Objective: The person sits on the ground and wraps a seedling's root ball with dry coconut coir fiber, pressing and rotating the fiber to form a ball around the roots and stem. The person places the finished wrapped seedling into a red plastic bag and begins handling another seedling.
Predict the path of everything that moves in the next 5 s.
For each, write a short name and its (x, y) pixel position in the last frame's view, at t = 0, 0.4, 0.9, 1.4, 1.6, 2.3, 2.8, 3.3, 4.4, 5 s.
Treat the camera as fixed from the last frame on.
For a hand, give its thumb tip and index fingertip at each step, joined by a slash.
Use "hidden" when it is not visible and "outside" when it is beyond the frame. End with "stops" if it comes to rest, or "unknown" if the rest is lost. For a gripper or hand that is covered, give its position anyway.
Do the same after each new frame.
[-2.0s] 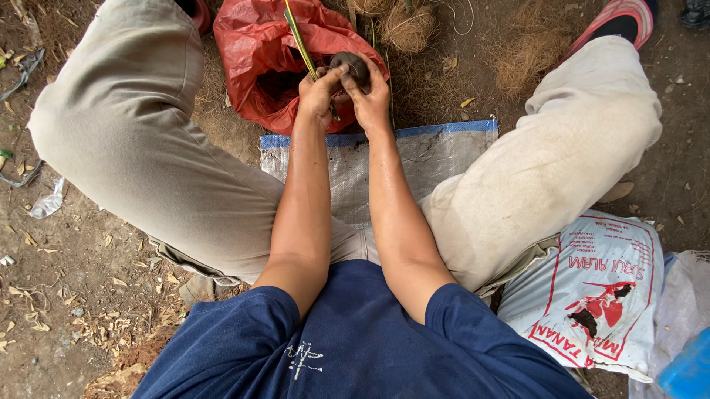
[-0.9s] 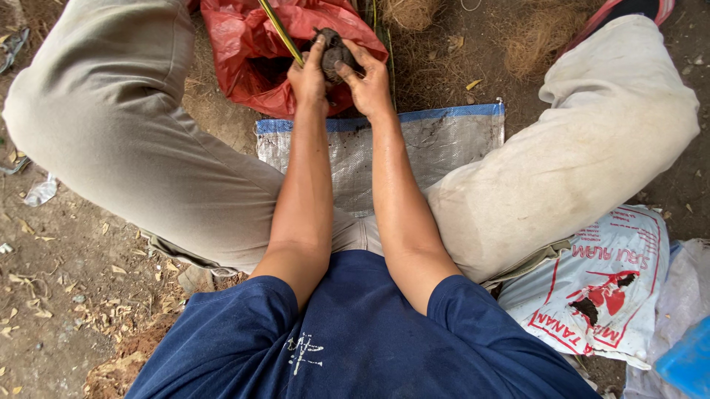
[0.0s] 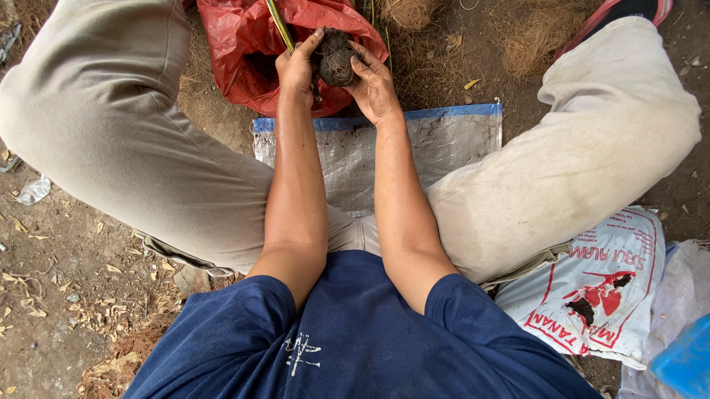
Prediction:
green and yellow leafed seedling: (282, 29) (272, 22) (273, 17) (338, 20) (352, 18) (371, 16) (365, 21) (380, 26) (376, 28) (373, 27)
round dark soil ball: (338, 67) (355, 77) (327, 64) (298, 51) stops
dark soil lump: (330, 42) (327, 52) (318, 7) (377, 34) (391, 30) (379, 46) (362, 47) (373, 60) stops
left hand: (320, 28)/(315, 37) (317, 30)/(295, 40) (313, 7)/(295, 15) (330, 14)/(341, 10) (351, 27)/outside (345, 26)/(376, 19) (356, 34)/(363, 35) (370, 45)/(382, 43) (369, 46)/(378, 41) (364, 39)/(375, 32)
right hand: (351, 47)/(343, 31) (370, 49)/(353, 44) (361, 28)/(361, 9) (379, 18)/(373, 16) (395, 21)/(394, 12) (380, 23)/(381, 31) (368, 48)/(376, 38) (380, 51)/(380, 41) (383, 53)/(385, 50) (382, 51)/(389, 48)

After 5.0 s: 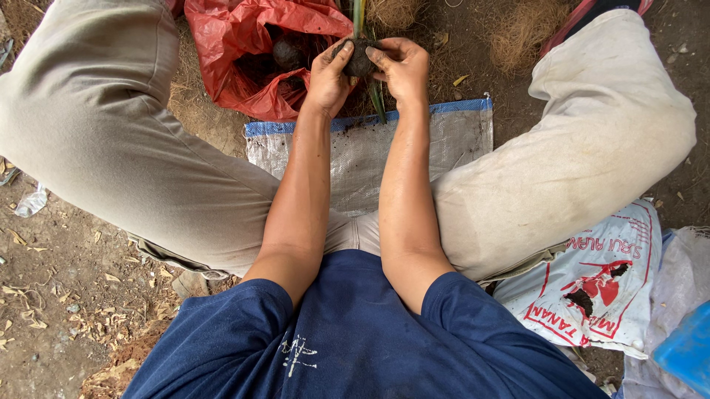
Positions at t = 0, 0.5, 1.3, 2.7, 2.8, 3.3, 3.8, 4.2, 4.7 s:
green and yellow leafed seedling: (359, 27) (357, 23) (391, 33) (408, 29) (409, 27) (372, 24) (368, 26) (363, 26) (370, 25)
left hand: (351, 38)/(361, 31) (357, 38)/(355, 16) (375, 67)/(355, 52) (372, 42)/(376, 43) (374, 43)/(378, 43) (376, 45)/(363, 18) (372, 47)/(368, 55) (369, 45)/(369, 32) (378, 42)/(378, 41)
right hand: (369, 50)/(377, 47) (370, 36)/(385, 18) (374, 21)/(367, 39) (393, 19)/(374, 55) (396, 16)/(375, 46) (401, 12)/(369, 0) (395, 15)/(369, 12) (392, 10)/(360, 9) (391, 11)/(353, 12)

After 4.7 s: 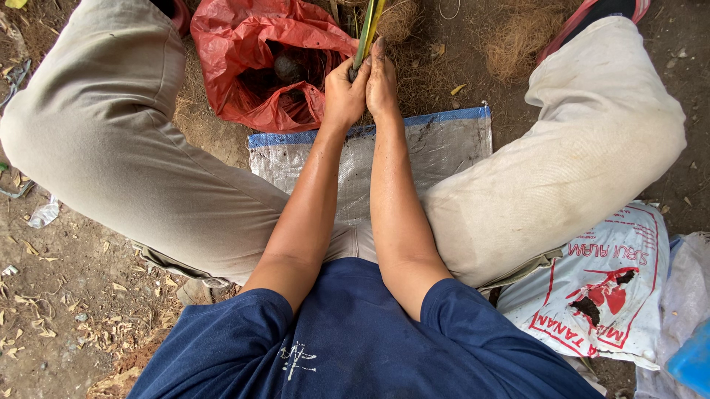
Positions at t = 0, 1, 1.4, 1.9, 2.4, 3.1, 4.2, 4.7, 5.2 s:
green and yellow leafed seedling: (365, 40) (383, 29) (361, 26) (366, 30) (367, 32) (352, 35) (350, 32) (333, 33) (372, 35)
dark soil lump: (354, 73) (356, 68) (356, 66) (352, 75) (351, 75) (351, 78) (349, 73) (338, 71) (354, 75)
left hand: (373, 56)/(374, 55) (352, 50)/(348, 39) (371, 51)/(351, 26) (371, 61)/(376, 66) (375, 59)/(375, 63) (338, 49)/(364, 54) (337, 48)/(351, 43) (325, 41)/(337, 44) (347, 38)/(363, 45)
right hand: (384, 26)/(349, 28) (368, 36)/(360, 66) (388, 31)/(348, 30) (391, 30)/(353, 25) (396, 30)/(352, 29) (380, 34)/(344, 45) (357, 46)/(347, 40) (339, 46)/(334, 35) (366, 38)/(341, 32)

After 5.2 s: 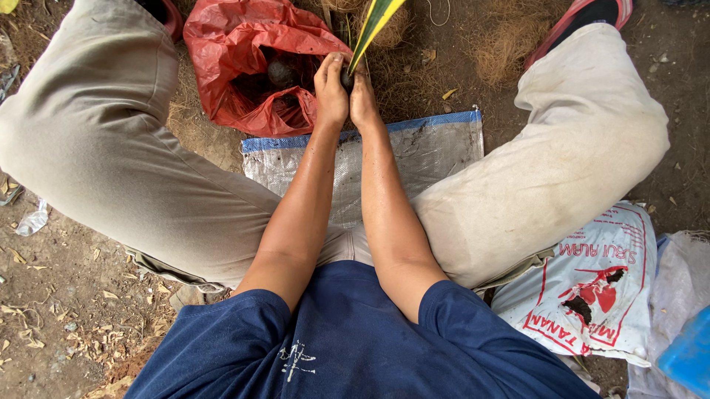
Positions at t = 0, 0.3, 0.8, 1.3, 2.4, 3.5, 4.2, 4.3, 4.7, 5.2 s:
green and yellow leafed seedling: (364, 40) (347, 39) (333, 34) (337, 35) (340, 42) (343, 41) (341, 45) (341, 41) (334, 40) (321, 39)
dark soil lump: (347, 80) (337, 82) (341, 80) (346, 73) (347, 82) (350, 82) (347, 85) (349, 82) (342, 77) (334, 72)
left hand: (340, 43)/(355, 50) (324, 44)/(334, 44) (330, 49)/(345, 45) (350, 55)/(357, 48) (345, 63)/(354, 56) (353, 55)/(359, 59) (348, 56)/(356, 65) (347, 54)/(358, 63) (336, 47)/(353, 49) (330, 50)/(340, 33)
right hand: (359, 43)/(334, 37) (337, 43)/(320, 37) (346, 42)/(332, 34) (364, 43)/(341, 33) (372, 41)/(328, 44) (373, 44)/(332, 49) (379, 40)/(336, 54) (381, 45)/(338, 47) (379, 41)/(339, 45) (330, 79)/(332, 58)

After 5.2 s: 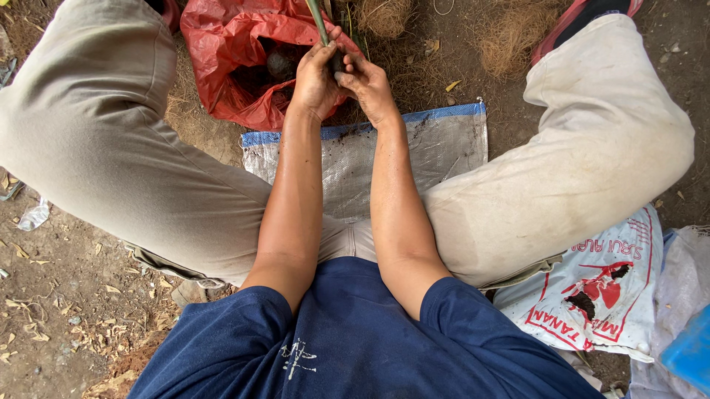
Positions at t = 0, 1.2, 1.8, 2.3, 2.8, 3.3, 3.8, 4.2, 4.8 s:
green and yellow leafed seedling: (322, 29) (337, 27) (320, 24) (313, 28) (283, 28) (312, 26) (326, 26) (317, 27) (328, 31)
dark soil lump: (335, 63) (341, 57) (336, 58) (332, 65) (311, 52) (329, 54) (337, 57) stops
left hand: (332, 40)/(342, 23) (334, 29)/(349, 21) (333, 35)/(339, 44) (330, 38)/(334, 48) (308, 18)/(313, 20) (316, 24)/(332, 29) (330, 26)/(344, 27) (325, 25)/(335, 25) (320, 28)/(347, 20)
right hand: (331, 70)/(334, 49) (336, 69)/(333, 66) (337, 64)/(328, 60) (325, 77)/(321, 59) (320, 60)/(316, 47) (329, 60)/(326, 51) (333, 52)/(330, 49) stops

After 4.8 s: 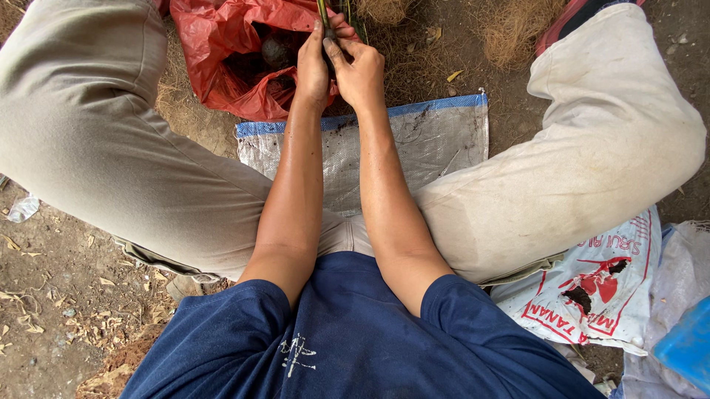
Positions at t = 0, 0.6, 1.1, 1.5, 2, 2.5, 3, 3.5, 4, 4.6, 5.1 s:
green and yellow leafed seedling: (324, 18) (324, 20) (335, 20) (332, 19) (347, 20) (353, 20) (349, 21) (373, 18) (319, 12) (265, 32) (289, 18)
round dark soil ball: (276, 51) (276, 51) (276, 51) (276, 51) (276, 51) (276, 51) (276, 51) (276, 51) (276, 51) (276, 51) (323, 40)
dark soil lump: (330, 47) (331, 50) (343, 49) (345, 47) (351, 43) (357, 45) (354, 49) (370, 48) (325, 52) (276, 56) (299, 43)
left hand: (315, 14)/(344, 6) (320, 17)/(346, 28) (330, 26)/(359, 37) (348, 21)/(355, 18) (346, 17)/(357, 4) (350, 22)/(361, 7) (359, 28)/(363, 19) (366, 35)/(369, 25) (326, 19)/(338, 22) (306, 44)/(273, 45) (324, 41)/(308, 21)
right hand: (324, 39)/(329, 37) (334, 30)/(327, 52) (358, 22)/(335, 15) (359, 16)/(339, 7) (371, 20)/(336, 20) (376, 16)/(345, 53) (373, 24)/(336, 38) (387, 21)/(352, 27) (365, 14)/(321, 15) (328, 26)/(297, 46) (334, 22)/(333, 2)

